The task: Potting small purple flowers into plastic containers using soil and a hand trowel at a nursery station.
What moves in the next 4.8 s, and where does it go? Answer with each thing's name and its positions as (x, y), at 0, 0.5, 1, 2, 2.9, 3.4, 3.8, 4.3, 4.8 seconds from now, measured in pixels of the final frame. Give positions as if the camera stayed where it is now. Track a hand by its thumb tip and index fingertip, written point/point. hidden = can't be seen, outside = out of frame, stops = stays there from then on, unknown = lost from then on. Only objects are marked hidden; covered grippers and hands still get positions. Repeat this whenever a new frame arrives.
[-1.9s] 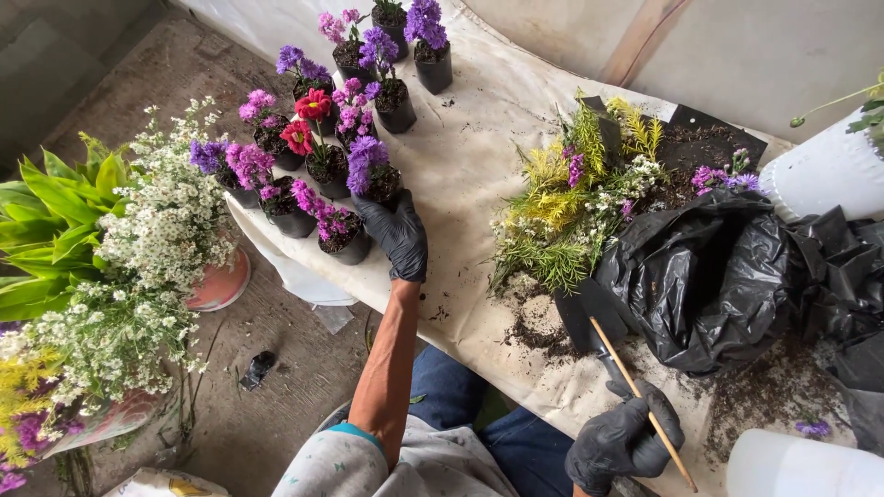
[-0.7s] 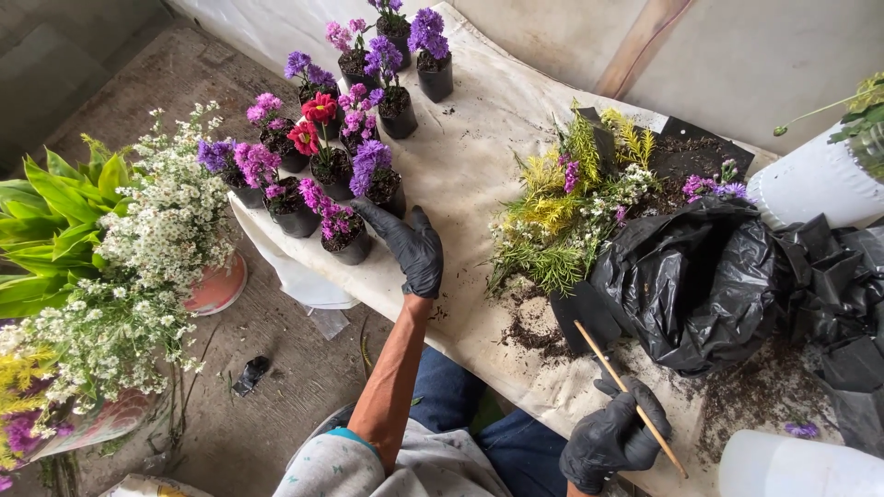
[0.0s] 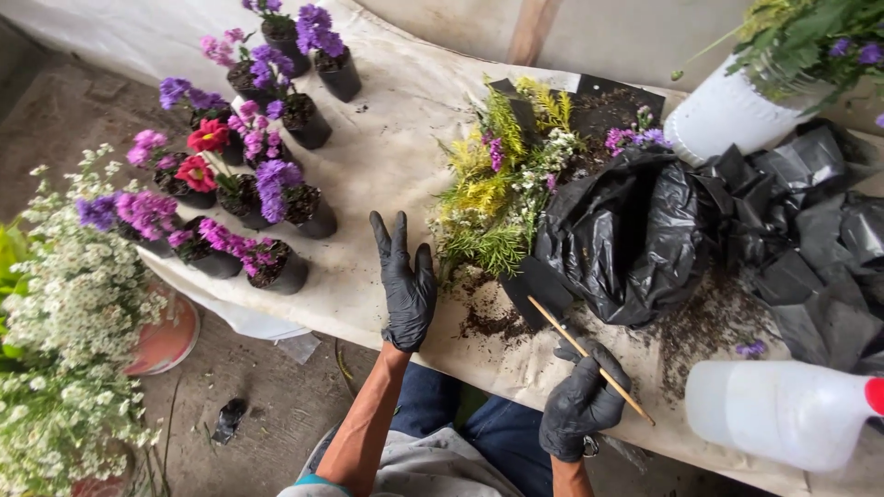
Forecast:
thin wooden stick: (591, 360) (655, 343) hidden hidden (635, 327) (635, 327) (635, 327) hidden hidden
left hand: (422, 247)/(398, 214) (426, 247)/(427, 229) (444, 251)/(446, 239) (437, 253)/(444, 238) (437, 258)/(445, 245) stops
right hand: (594, 361)/(591, 349) (661, 339)/(656, 339) (636, 334)/(653, 321) (631, 342)/(640, 335) (638, 360)/(638, 350) (631, 356)/(634, 349) (628, 361)/(628, 349) (620, 349)/(622, 344) (618, 345)/(622, 339)

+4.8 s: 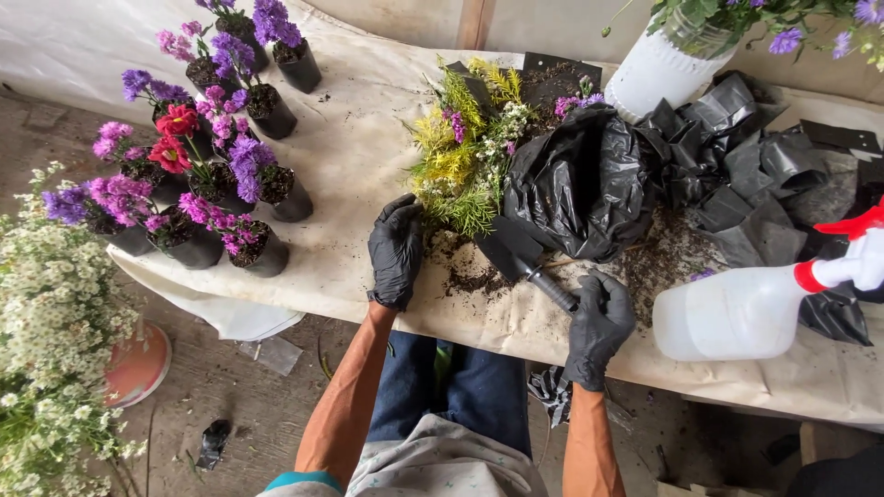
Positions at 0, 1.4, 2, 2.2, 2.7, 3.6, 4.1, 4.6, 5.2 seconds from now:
left hand: (415, 214)/(422, 204) (418, 216)/(425, 205) (421, 214)/(426, 203) (422, 213)/(427, 202) (421, 212)/(426, 199) (422, 206)/(426, 191) (430, 210)/(434, 190) (422, 213)/(429, 197) (422, 208)/(429, 197)
right hand: (593, 278)/(596, 272) (591, 283)/(589, 276) (586, 281)/(586, 275) (585, 280)/(585, 274) (587, 278)/(585, 273) (609, 280)/(598, 276) (618, 277)/(609, 273) (641, 252)/(638, 244) (678, 173)/(693, 160)

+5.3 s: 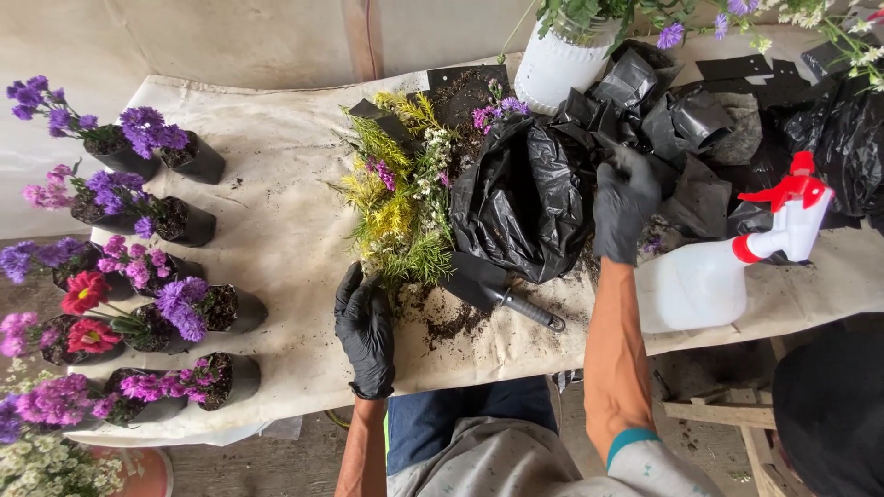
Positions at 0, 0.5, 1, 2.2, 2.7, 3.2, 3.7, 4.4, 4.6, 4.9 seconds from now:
small black plastic planting bag: hidden hidden (578, 94) (481, 269) (447, 294) (439, 294) (441, 319) (451, 346) (454, 363) (450, 380)
left hand: (376, 290)/(380, 276) (377, 287)/(378, 273) (378, 285)/(380, 270) (462, 306)/(445, 274) (425, 298)/(431, 292) (424, 302)/(430, 300) (402, 299)/(419, 285) (439, 337)/(435, 338) (427, 342)/(428, 345) (443, 362)/(439, 356)
right hand: (606, 162)/(618, 145) (579, 122)/(567, 106) (568, 112)/(559, 101) (499, 229)/(499, 221) (452, 271)/(457, 262) (447, 295)/(454, 273) (448, 294)/(447, 305) (452, 307)/(468, 322) (453, 338)/(456, 337) (451, 349)/(451, 342)

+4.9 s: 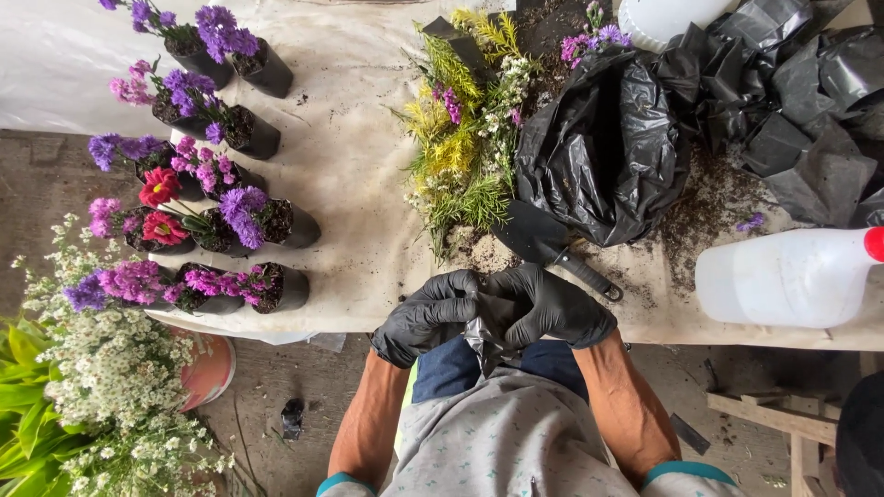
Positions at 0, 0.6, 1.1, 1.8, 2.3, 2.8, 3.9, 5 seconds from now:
left hand: (487, 307)/(482, 301) (483, 351)/(474, 308) (483, 308)/(483, 303) (471, 304)/(480, 306) (475, 297)/(483, 303) (477, 312)/(482, 298) (478, 315)/(478, 307) (465, 340)/(476, 317)
right hand: (496, 296)/(497, 289) (483, 328)/(480, 307) (488, 310)/(480, 304) (495, 299)/(495, 313) (482, 327)/(477, 320) (482, 305)/(481, 301) (492, 305)/(490, 304) (486, 346)/(504, 324)

